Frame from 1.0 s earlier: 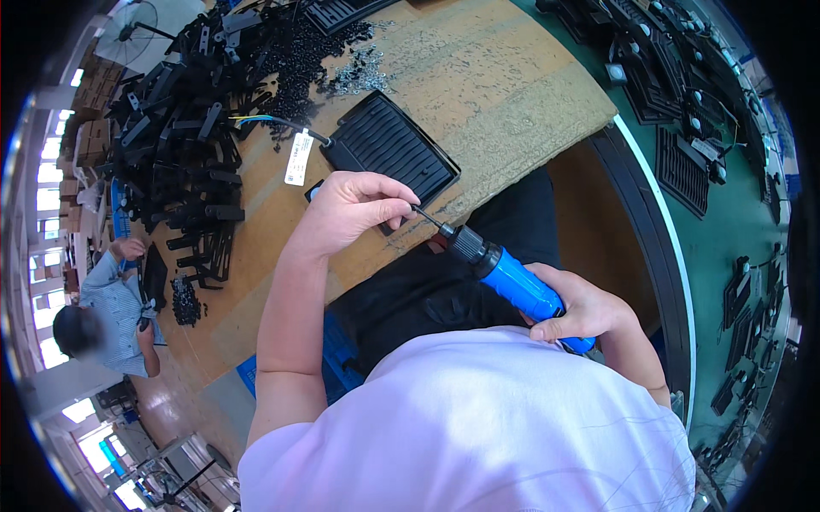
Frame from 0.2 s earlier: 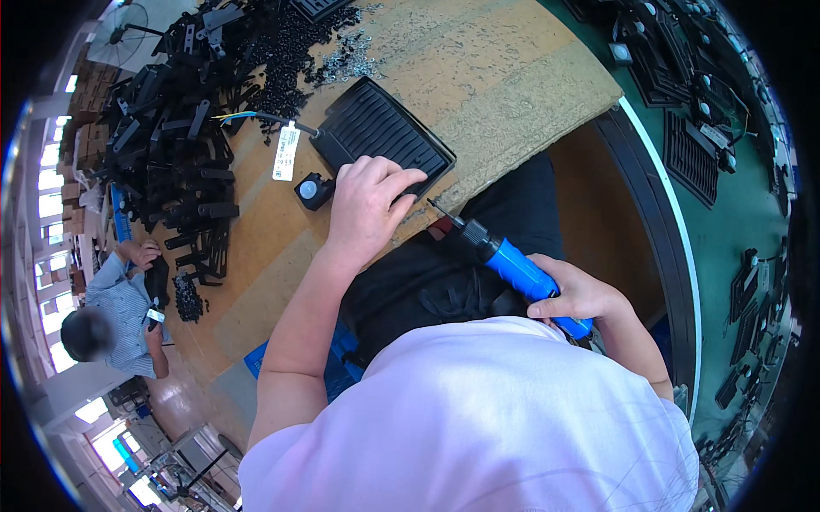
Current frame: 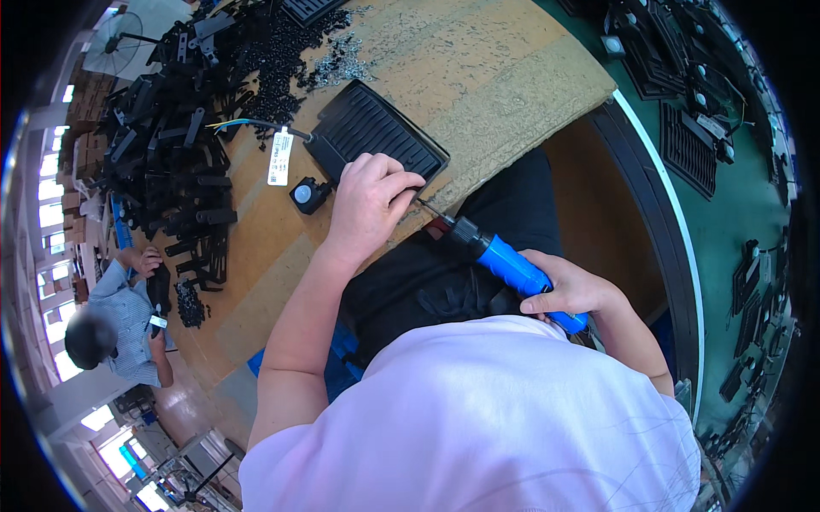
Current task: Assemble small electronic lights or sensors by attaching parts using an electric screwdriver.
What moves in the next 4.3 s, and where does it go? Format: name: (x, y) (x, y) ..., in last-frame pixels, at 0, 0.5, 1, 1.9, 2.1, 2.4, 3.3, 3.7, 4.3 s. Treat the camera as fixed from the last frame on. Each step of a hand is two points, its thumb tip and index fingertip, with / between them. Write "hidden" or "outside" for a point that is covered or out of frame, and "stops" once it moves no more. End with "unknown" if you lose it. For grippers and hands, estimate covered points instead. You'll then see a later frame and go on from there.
left hand: (410, 194)/(417, 183) (400, 203)/(412, 187) (413, 205)/(424, 180) (361, 53)/(354, 45) (365, 53)/(359, 48) (357, 49)/(355, 50) (413, 186)/(412, 183) (410, 189)/(413, 181) (392, 139)/(416, 114)

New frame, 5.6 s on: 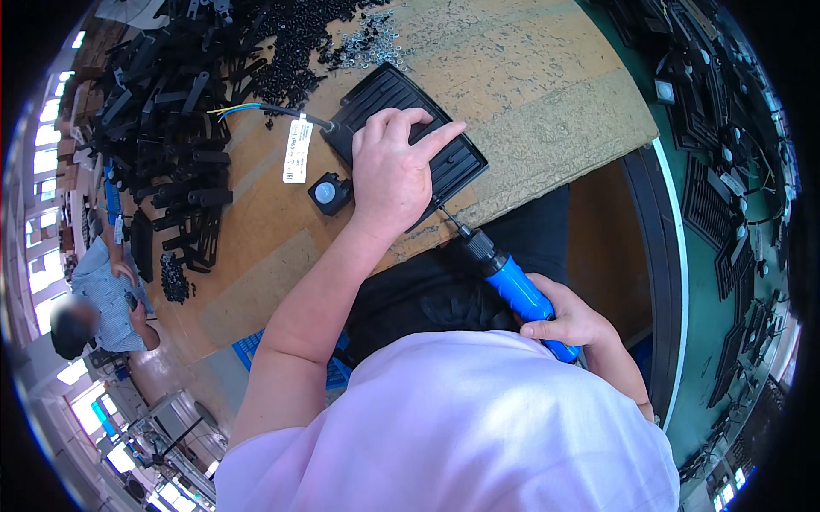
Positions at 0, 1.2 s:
left hand: (414, 153)/(457, 128) (409, 151)/(425, 114)
right hand: (520, 337)/(511, 288) (529, 333)/(530, 286)

